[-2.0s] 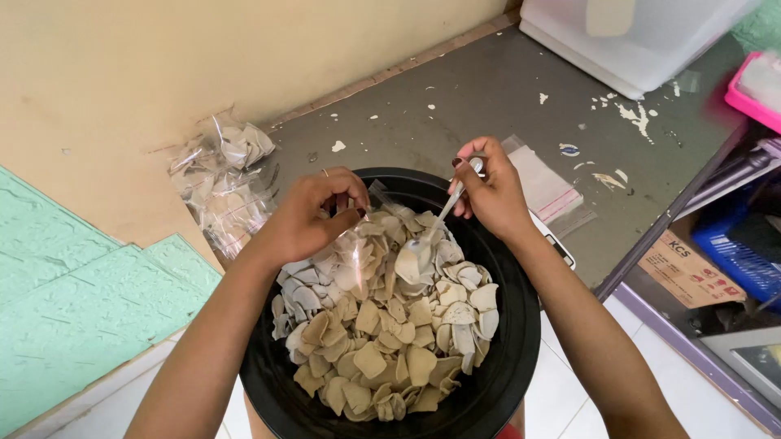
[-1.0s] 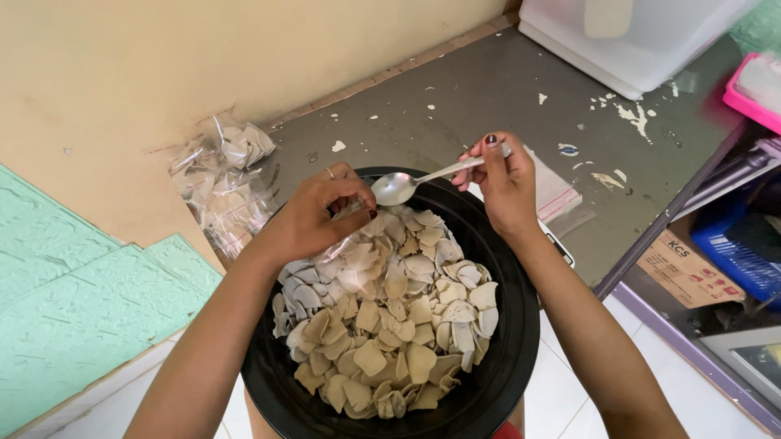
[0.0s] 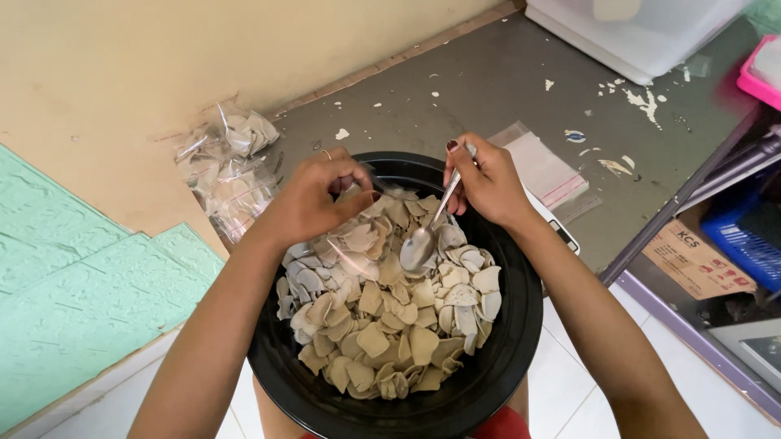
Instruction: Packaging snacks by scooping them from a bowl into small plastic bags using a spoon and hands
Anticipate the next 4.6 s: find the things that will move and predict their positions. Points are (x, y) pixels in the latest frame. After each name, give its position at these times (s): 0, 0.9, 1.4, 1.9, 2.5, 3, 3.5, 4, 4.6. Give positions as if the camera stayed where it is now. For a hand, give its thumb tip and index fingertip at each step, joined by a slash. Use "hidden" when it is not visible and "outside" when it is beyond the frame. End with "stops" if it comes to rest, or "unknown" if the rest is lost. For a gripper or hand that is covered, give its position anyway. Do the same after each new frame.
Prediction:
metal spoon: (439, 212) (431, 215) (460, 175) (425, 170) (609, 211) (576, 247) (568, 258) (565, 216) (491, 184)
small clear plastic bag: (361, 234) (360, 231) (361, 229) (361, 222) (370, 216) (370, 223) (371, 222) (374, 215) (370, 169)
left hand: (374, 200)/(365, 192) (372, 192)/(363, 191) (368, 199)/(365, 194) (379, 188)/(377, 183) (368, 195)/(373, 172) (363, 209)/(358, 172) (364, 211)/(359, 169) (364, 216)/(360, 153) (350, 162)/(351, 152)
right hand: (452, 143)/(447, 169) (432, 173)/(432, 166) (504, 118)/(513, 115) (468, 133)/(452, 147) (602, 153)/(584, 161) (541, 248)/(567, 237) (546, 248)/(550, 246) (519, 198)/(536, 195) (498, 118)/(485, 125)

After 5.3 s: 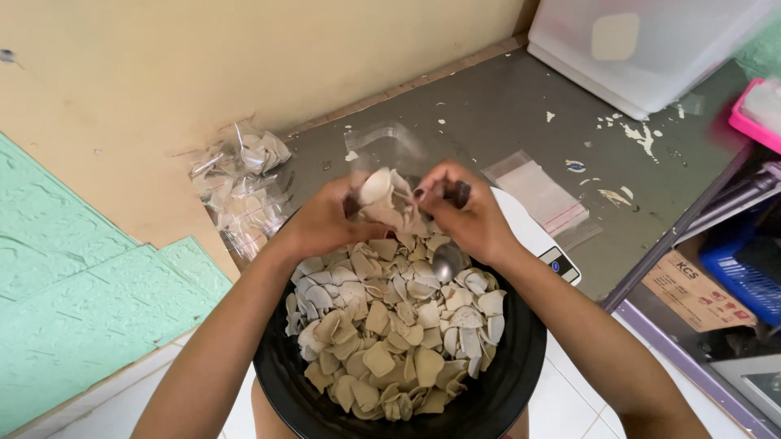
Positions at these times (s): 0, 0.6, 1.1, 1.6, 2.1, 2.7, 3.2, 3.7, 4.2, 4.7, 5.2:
metal spoon: (453, 229) (456, 228) (451, 234) (455, 231) (606, 178) (563, 238) (551, 237) stops
small clear plastic bag: (388, 185) (390, 181) (389, 180) (395, 184) (554, 134) (518, 212) (511, 217) stops
left hand: (388, 237)/(390, 187) (393, 230)/(382, 204) (400, 227)/(392, 192) (396, 230)/(399, 159) (370, 201)/(381, 156) (365, 210)/(380, 175) (374, 218)/(382, 184) (374, 217)/(381, 192) stops
right hand: (417, 192)/(420, 187) (434, 184)/(433, 179) (418, 193)/(415, 176) (428, 179)/(416, 182) (611, 109)/(587, 113) (532, 192)/(524, 204) (509, 200)/(509, 210) stops

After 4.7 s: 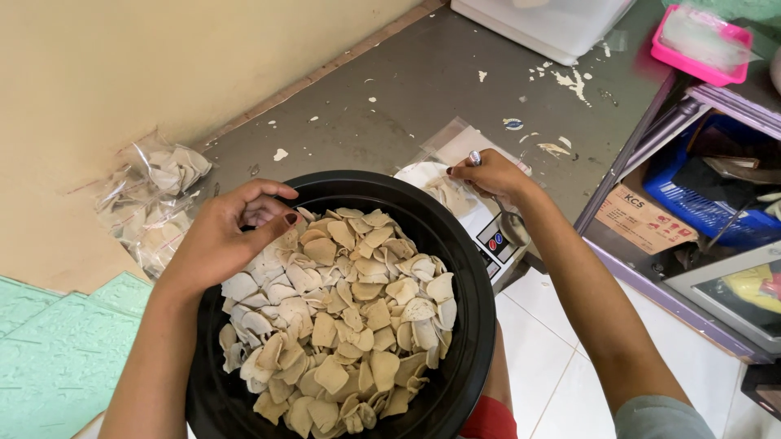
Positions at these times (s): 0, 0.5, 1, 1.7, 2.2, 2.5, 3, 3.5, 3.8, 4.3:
metal spoon: (499, 202) (497, 201) (498, 189) (415, 200) (395, 231) (412, 226) (432, 251) stops
small clear plastic bag: (451, 187) (449, 188) (437, 155) (322, 151) (299, 181) (280, 166) (142, 118) (176, 137) (182, 156) (196, 170)
left hand: (293, 224)/(297, 196) (293, 226)/(299, 196) (292, 225)/(296, 198) (304, 235)/(290, 169) (308, 229)/(297, 186) (291, 214)/(272, 169) (174, 145)/(133, 110) (183, 148)/(162, 142) (186, 165)/(167, 161) (210, 178)/(152, 158)
right hand: (454, 174)/(455, 180) (451, 172)/(452, 178) (466, 149)/(460, 147) (369, 147)/(354, 140) (340, 176)/(332, 178) (391, 147)/(377, 151) (463, 187)/(434, 186) (459, 185)/(432, 191) (451, 185)/(426, 193) (446, 191)/(425, 194)

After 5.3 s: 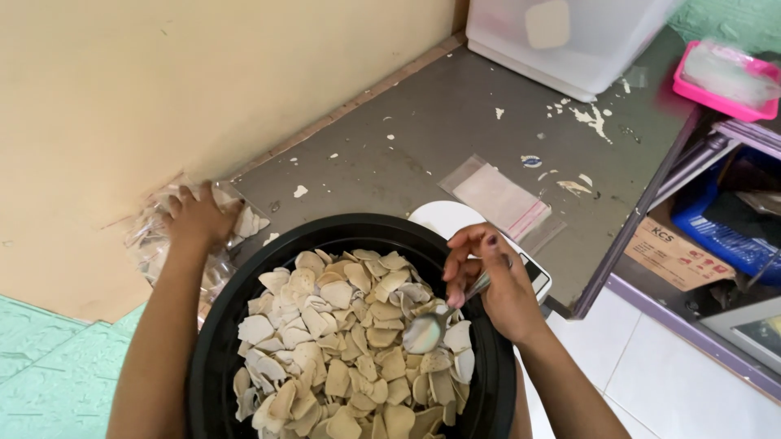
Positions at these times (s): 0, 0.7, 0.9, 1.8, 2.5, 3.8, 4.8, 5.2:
metal spoon: (455, 302) (566, 298) (547, 289) (554, 288) (562, 302) (558, 242) stops
black bowl of crackers: (351, 346) (348, 365) (351, 364) stops
left hand: (242, 202)/(207, 183) (301, 251)/(293, 214) (312, 264)/(300, 226) stops
right hand: (491, 233)/(452, 243) (519, 253)/(515, 252) (508, 282)/(520, 280) (518, 289)/(523, 291) (515, 292)/(520, 296) (521, 231)/(530, 231) (521, 221)/(528, 215) (519, 218)/(521, 211)

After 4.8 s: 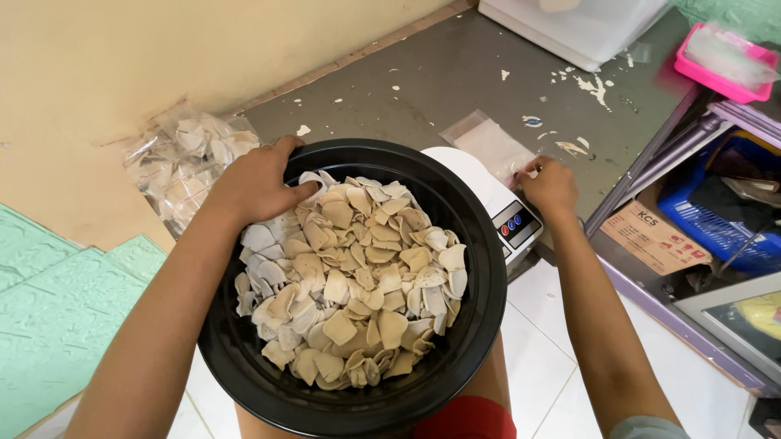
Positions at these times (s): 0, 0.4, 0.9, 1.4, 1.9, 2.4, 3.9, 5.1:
metal spoon: (549, 199) (552, 200) (559, 191) (559, 197) (559, 192) (556, 191) (449, 147) (401, 192)
small clear plastic bag: hidden hidden hidden (491, 146) (491, 146) (491, 145) (377, 118) (349, 147)
left hand: (316, 186)/(302, 150) (317, 187)/(303, 150) (316, 187)/(303, 151) (317, 186)/(304, 151) (317, 185)/(304, 152) (318, 185)/(304, 153) (346, 167)/(354, 110) (330, 183)/(337, 147)
right hand: (519, 175)/(526, 171) (518, 173)/(520, 166) (529, 162)/(527, 157) (521, 173)/(518, 166) (521, 165)/(519, 157) (519, 168)/(521, 159) (413, 87)/(409, 80) (388, 123)/(377, 145)

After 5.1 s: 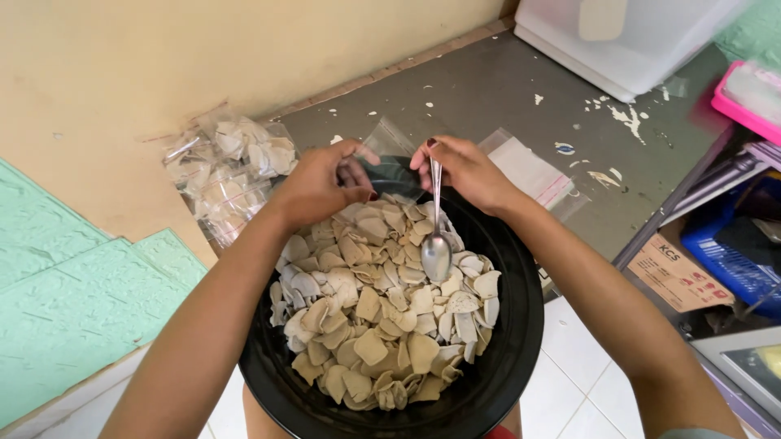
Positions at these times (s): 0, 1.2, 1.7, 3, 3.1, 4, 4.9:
metal spoon: (437, 213) (465, 148) (484, 127) (416, 181) (417, 180) (419, 178) (433, 164)
small clear plastic bag: (388, 165) (377, 170) (387, 176) (383, 218) (384, 217) (372, 225) (367, 197)
left hand: (367, 200)/(378, 165) (362, 194)/(379, 153) (368, 204)/(369, 153) (390, 203)/(389, 200) (389, 205)/(390, 206) (394, 201)/(390, 198) (361, 172)/(357, 172)
right hand: (430, 145)/(416, 164) (533, 105)/(503, 123) (561, 118)/(531, 119) (440, 139)/(425, 149) (441, 136)/(425, 148) (450, 129)/(437, 141) (471, 123)/(457, 137)

